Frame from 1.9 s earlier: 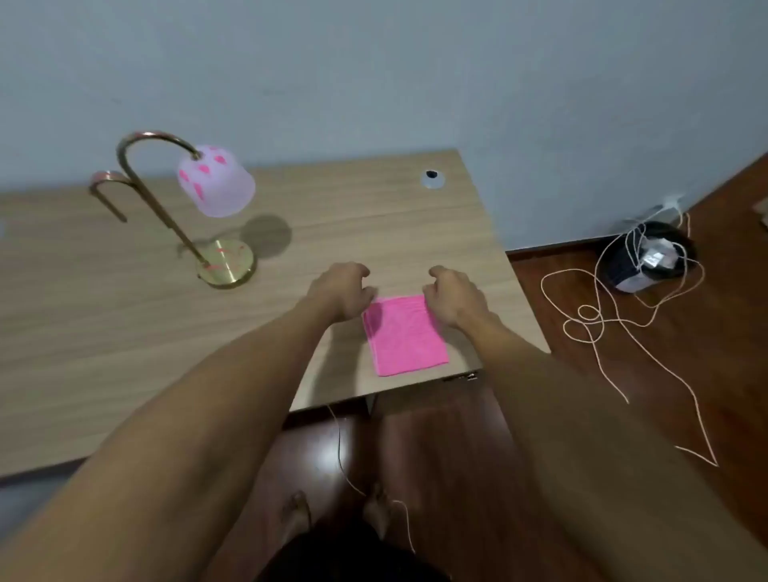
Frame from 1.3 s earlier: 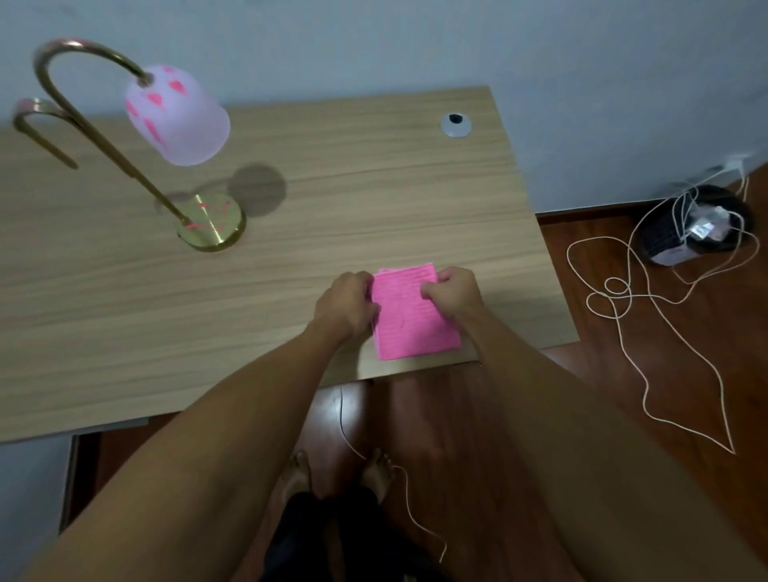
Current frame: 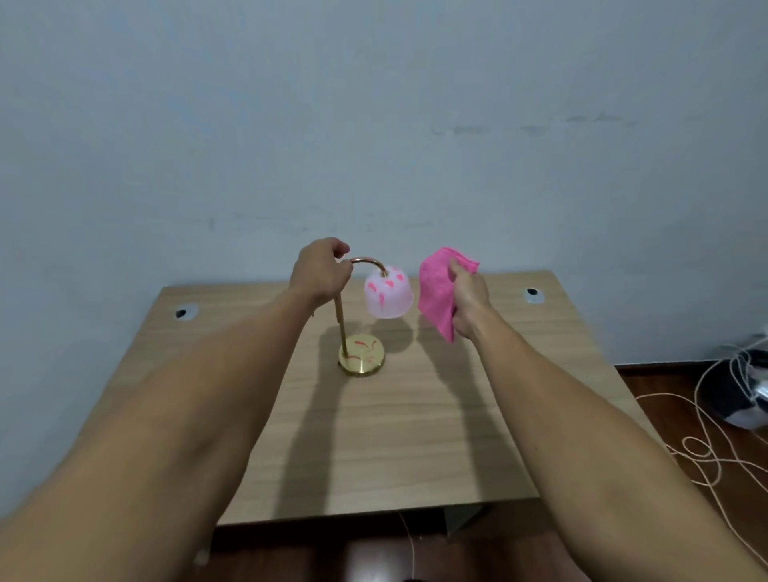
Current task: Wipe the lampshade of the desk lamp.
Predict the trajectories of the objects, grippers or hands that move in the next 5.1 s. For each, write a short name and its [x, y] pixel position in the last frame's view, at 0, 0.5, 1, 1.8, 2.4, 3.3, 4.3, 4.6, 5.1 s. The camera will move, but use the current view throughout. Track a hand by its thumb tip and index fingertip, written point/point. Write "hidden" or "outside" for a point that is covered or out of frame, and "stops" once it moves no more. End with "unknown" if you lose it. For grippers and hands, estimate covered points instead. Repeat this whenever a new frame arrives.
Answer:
pink cloth: [440, 289] [386, 265] [390, 277] [383, 284] [372, 292] [374, 299] [423, 353] [424, 295] [397, 291]
left hand: [346, 263]/[345, 254] [348, 271]/[347, 277] stops
right hand: [450, 267]/[433, 271] [384, 262]/[371, 256] [387, 272]/[396, 263] [370, 298]/[386, 271] [360, 316]/[366, 278] [365, 330]/[357, 294] [432, 340]/[427, 317] [451, 270]/[435, 277] [401, 266]/[392, 277]

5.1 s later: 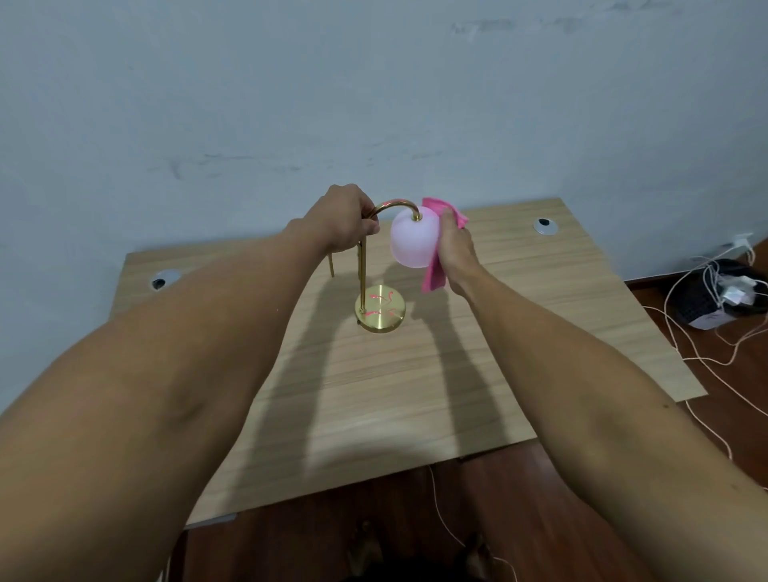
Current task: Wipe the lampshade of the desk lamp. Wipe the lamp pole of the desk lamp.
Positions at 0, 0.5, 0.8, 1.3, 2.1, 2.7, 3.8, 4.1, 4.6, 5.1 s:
pink cloth: [440, 238] [424, 209] [433, 236] [436, 223] [440, 270] [440, 233] [438, 273] [466, 310] [440, 231] [463, 213]
left hand: [373, 226]/[371, 230] [372, 225]/[371, 229] [373, 225]/[372, 227] [373, 226]/[372, 229] [373, 225]/[372, 227] [373, 225]/[373, 227] [374, 230]/[373, 230] [374, 228]/[374, 229] [377, 227]/[376, 229] [353, 263]/[322, 226]
right hand: [439, 207]/[424, 220] [430, 190]/[404, 202] [423, 253]/[435, 224] [419, 234]/[428, 208] [453, 235]/[439, 239] [422, 238]/[446, 216] [435, 317]/[419, 279] [479, 283]/[475, 288] [431, 230]/[443, 209] [474, 193]/[449, 200]

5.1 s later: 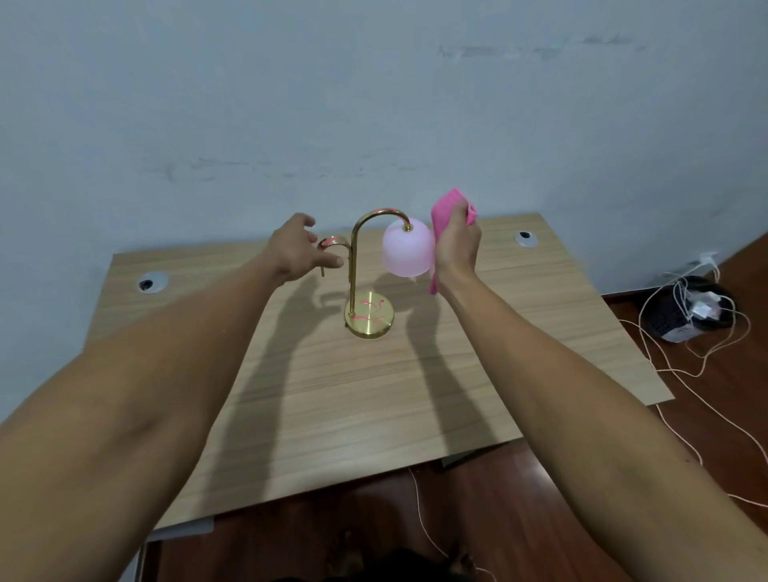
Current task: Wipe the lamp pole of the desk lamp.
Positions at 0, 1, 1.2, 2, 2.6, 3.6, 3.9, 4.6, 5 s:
pink cloth: [448, 221] [387, 238] [379, 281] [364, 290] [362, 229] [387, 300] [361, 227] [339, 255] [341, 255]
left hand: [343, 266]/[313, 230] [323, 262]/[323, 266] [323, 263]/[322, 265] [322, 264]/[320, 266] [321, 261]/[320, 265] [323, 271]/[324, 270] [326, 283]/[327, 278] [319, 290]/[329, 281] [321, 292]/[329, 283]
right hand: [457, 202]/[435, 208] [365, 270]/[357, 234] [380, 264]/[358, 269] [375, 247]/[358, 271] [360, 218]/[356, 234] [398, 261]/[381, 283] [344, 245]/[358, 219] [342, 283]/[322, 258] [345, 283]/[325, 252]

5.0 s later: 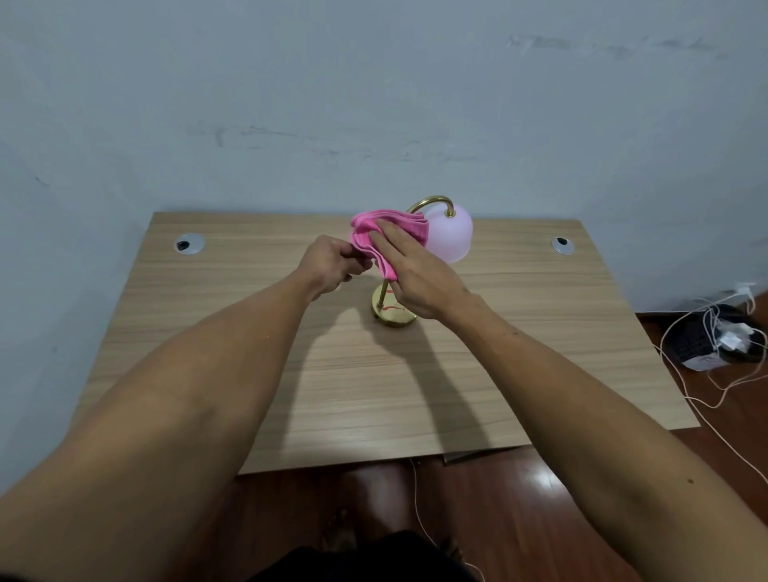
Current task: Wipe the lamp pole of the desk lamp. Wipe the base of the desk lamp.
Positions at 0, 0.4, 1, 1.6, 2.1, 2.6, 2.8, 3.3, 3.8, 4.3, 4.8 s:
pink cloth: [389, 238] [386, 240] [386, 243] [431, 289] [390, 243] [390, 259] [428, 325] [461, 302] [422, 282] [412, 288] [414, 294]
left hand: [360, 272]/[370, 264] [357, 276]/[368, 266] [360, 275]/[369, 267] [370, 269]/[370, 264] [362, 275]/[367, 268] [365, 272]/[368, 264] [368, 273]/[366, 268] [388, 288]/[374, 283] [396, 280]/[391, 278] stops
right hand: [390, 266]/[373, 232] [385, 269]/[365, 235] [388, 274]/[371, 241] [455, 254]/[436, 270] [389, 270]/[377, 234] [399, 279]/[379, 258] [440, 285]/[425, 303] [465, 268]/[454, 273] [402, 280]/[393, 273] [398, 307]/[382, 284] [402, 318]/[386, 298]

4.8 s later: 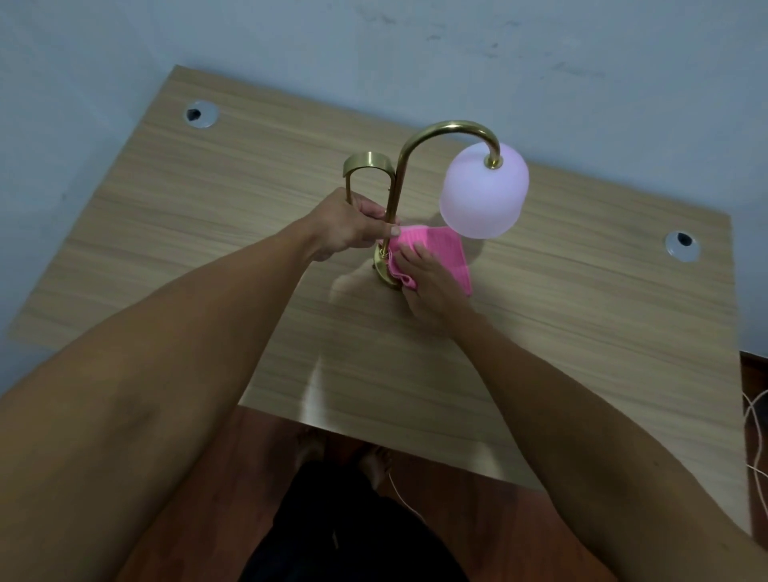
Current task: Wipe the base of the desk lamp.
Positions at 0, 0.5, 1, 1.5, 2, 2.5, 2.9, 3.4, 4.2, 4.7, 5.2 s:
pink cloth: [431, 254] [423, 264] [426, 263] [435, 265] [436, 261] [430, 249] [422, 269] [436, 268] [430, 271] [428, 256] [412, 298]
right hand: [406, 279]/[395, 248] [399, 293]/[393, 265] [399, 286]/[397, 263] [408, 288]/[405, 264] [407, 281]/[402, 258] [408, 266]/[395, 241] [391, 297]/[381, 264] [409, 290]/[399, 257] [387, 284]/[398, 245] [386, 271]/[392, 235] [369, 318]/[378, 272]

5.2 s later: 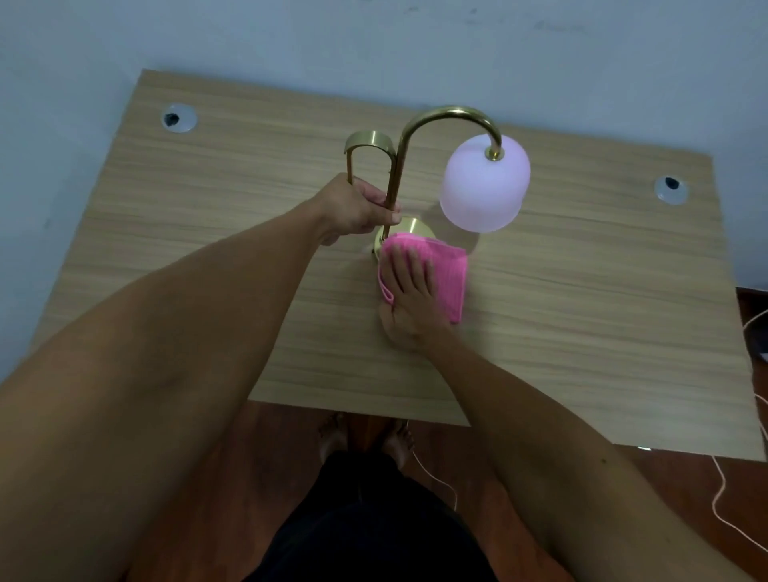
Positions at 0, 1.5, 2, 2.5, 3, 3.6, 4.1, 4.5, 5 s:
pink cloth: [425, 275] [401, 330] [403, 271] [412, 251] [429, 254] [391, 277] [403, 270] [422, 241] [359, 259]
left hand: [398, 223]/[397, 212] [367, 304]/[363, 309] [370, 243]/[365, 227] [420, 162]/[409, 207] [407, 178]/[400, 204] stops
right hand: [385, 301]/[388, 255] [417, 320]/[425, 313] [428, 257]/[432, 244] [368, 255]/[410, 227] [408, 280]/[410, 246] [372, 285]/[391, 255] [398, 289]/[377, 269] [414, 267]/[414, 235] [363, 282]/[361, 262]

